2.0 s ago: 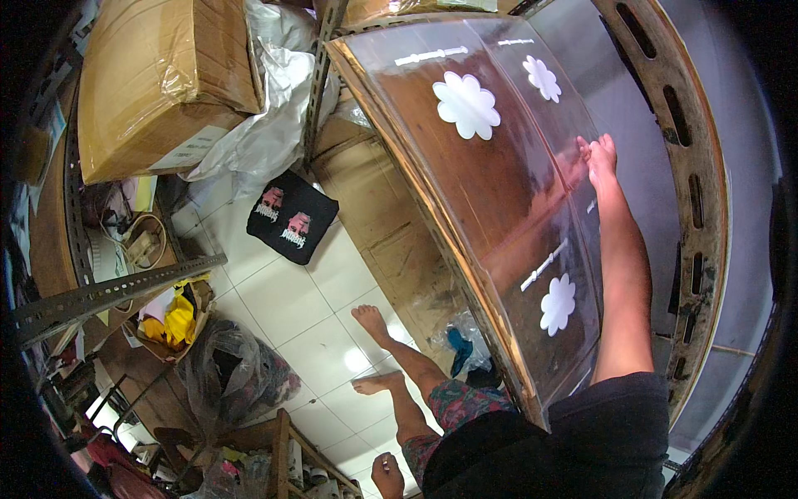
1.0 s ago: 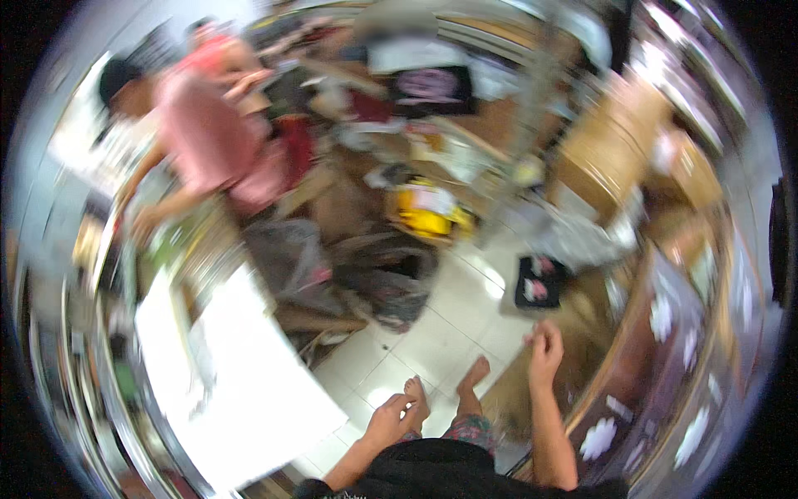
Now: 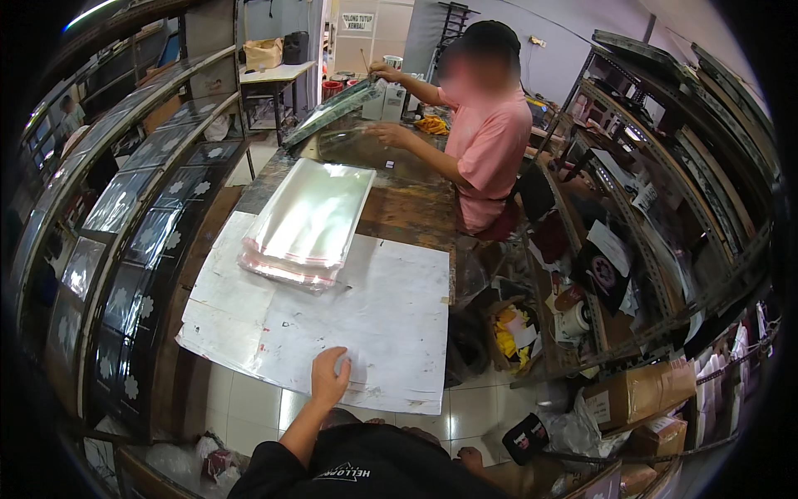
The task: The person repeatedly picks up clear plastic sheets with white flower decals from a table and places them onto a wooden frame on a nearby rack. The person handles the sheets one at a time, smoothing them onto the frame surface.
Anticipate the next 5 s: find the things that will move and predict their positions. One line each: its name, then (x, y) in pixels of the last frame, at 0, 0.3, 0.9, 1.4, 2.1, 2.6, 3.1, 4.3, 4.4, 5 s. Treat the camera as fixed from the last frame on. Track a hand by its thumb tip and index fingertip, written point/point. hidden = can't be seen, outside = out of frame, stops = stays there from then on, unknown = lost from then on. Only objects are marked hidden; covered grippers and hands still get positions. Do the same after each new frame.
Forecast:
clear plastic sheet with white flower: (349, 140) (349, 140) (380, 205) (527, 340) (550, 457) (592, 465) outside stops
left hand: (349, 364)/(344, 350) (342, 287)/(333, 263) (370, 255)/(367, 258) (501, 390)/(498, 382) (547, 437)/(538, 432) (466, 432)/(459, 428) (458, 430)/(452, 426) (406, 423)/(397, 420) (406, 423)/(398, 420) (399, 422)/(390, 418)
right hand: (459, 450)/(458, 447) (454, 433)/(454, 430) (445, 467)/(444, 465) (466, 415)/(475, 399) (521, 453)/(534, 442) outside outside outside outside outside

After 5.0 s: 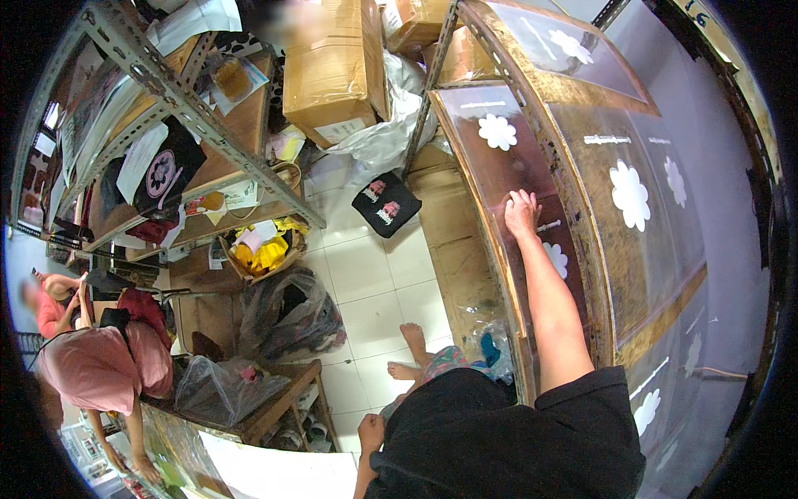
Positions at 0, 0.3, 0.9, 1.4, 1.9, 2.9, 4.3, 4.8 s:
clear plastic sheet with white flower: hidden hidden (168, 472) (168, 472) (203, 457) (370, 390) (607, 247) (609, 238)
left hand: (380, 416)/(379, 418) (382, 419)/(381, 421) (380, 408)/(376, 403) outside outside outside/(393, 495) unknown
right hand: (509, 202)/(511, 193) (511, 201)/(513, 192) (428, 277)/(424, 264) (389, 366)/(382, 360) (405, 388)/(399, 380) (434, 420)/(424, 412) (633, 298)/(646, 286) (637, 286)/(650, 274)

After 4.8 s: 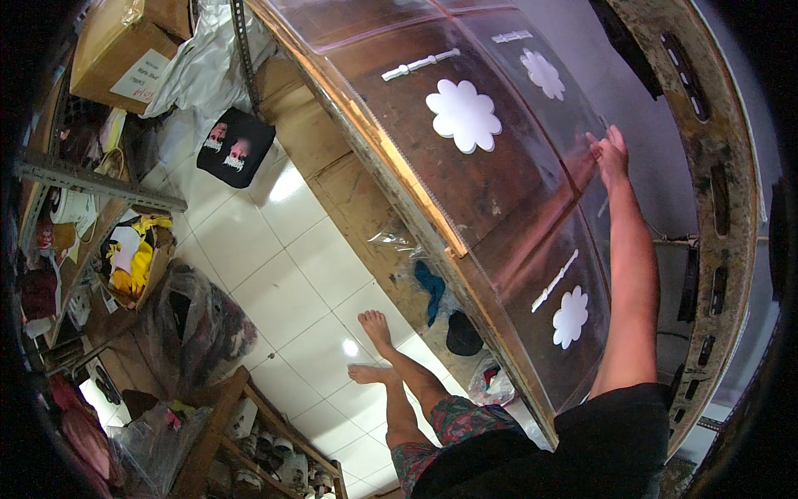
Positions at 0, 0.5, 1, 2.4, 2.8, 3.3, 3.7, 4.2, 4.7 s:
right hand: (602, 142)/(611, 126) (599, 145)/(606, 134) (585, 151)/(587, 142) (364, 433)/(352, 425) (381, 442)/(372, 430) (383, 435)/(374, 423) (391, 436)/(381, 424) outside outside

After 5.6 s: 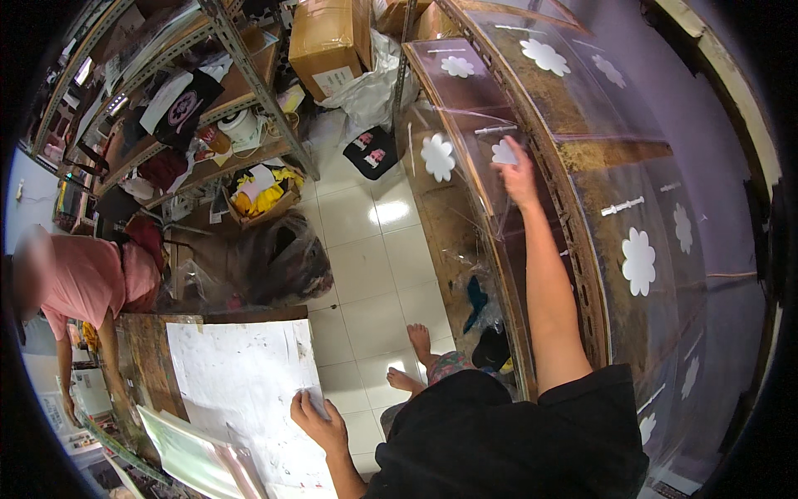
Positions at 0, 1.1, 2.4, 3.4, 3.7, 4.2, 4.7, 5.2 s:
clear plastic sheet with white flower: (444, 165) (508, 167) stops
left hand: (325, 404)/(304, 394) (320, 403)/(302, 396) (320, 403)/(301, 395) (332, 416)/(311, 407) (311, 477)/(295, 475) (302, 480)/(288, 477) (308, 478)/(291, 478) (310, 477)/(293, 477)
right hand: (506, 164)/(504, 136) (552, 213)/(549, 207) (553, 211)/(566, 204) (416, 320)/(412, 306) (434, 381)/(435, 370) (453, 397)/(456, 386) (432, 385)/(431, 374) (438, 384)/(439, 376)

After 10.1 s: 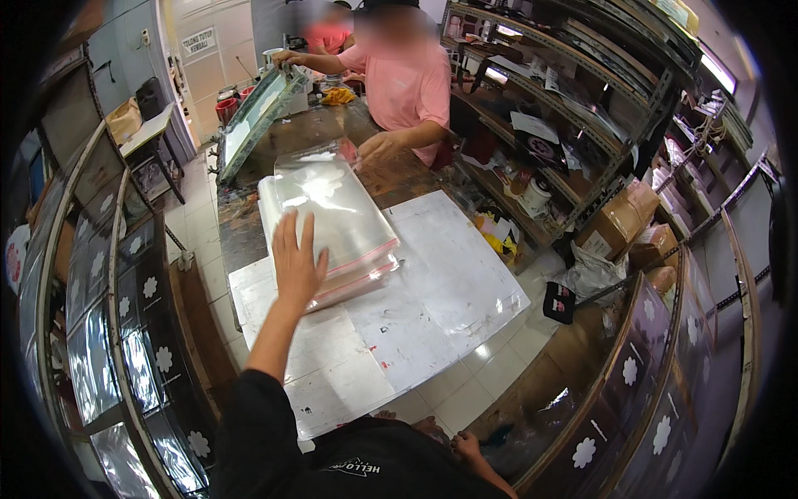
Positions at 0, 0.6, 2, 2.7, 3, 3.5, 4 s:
clear plastic sheet with white flower: (318, 185) (387, 244) (539, 412) (606, 494) stops
left hand: (322, 250)/(311, 215) (381, 314)/(391, 302) (395, 367)/(407, 349) (409, 367)/(406, 346) (404, 362)/(392, 340) (404, 366)/(390, 337) (413, 367)/(396, 339)
right hand: (455, 437)/(456, 434) (458, 425)/(462, 417) (567, 435)/(584, 417) outside outside outside outside

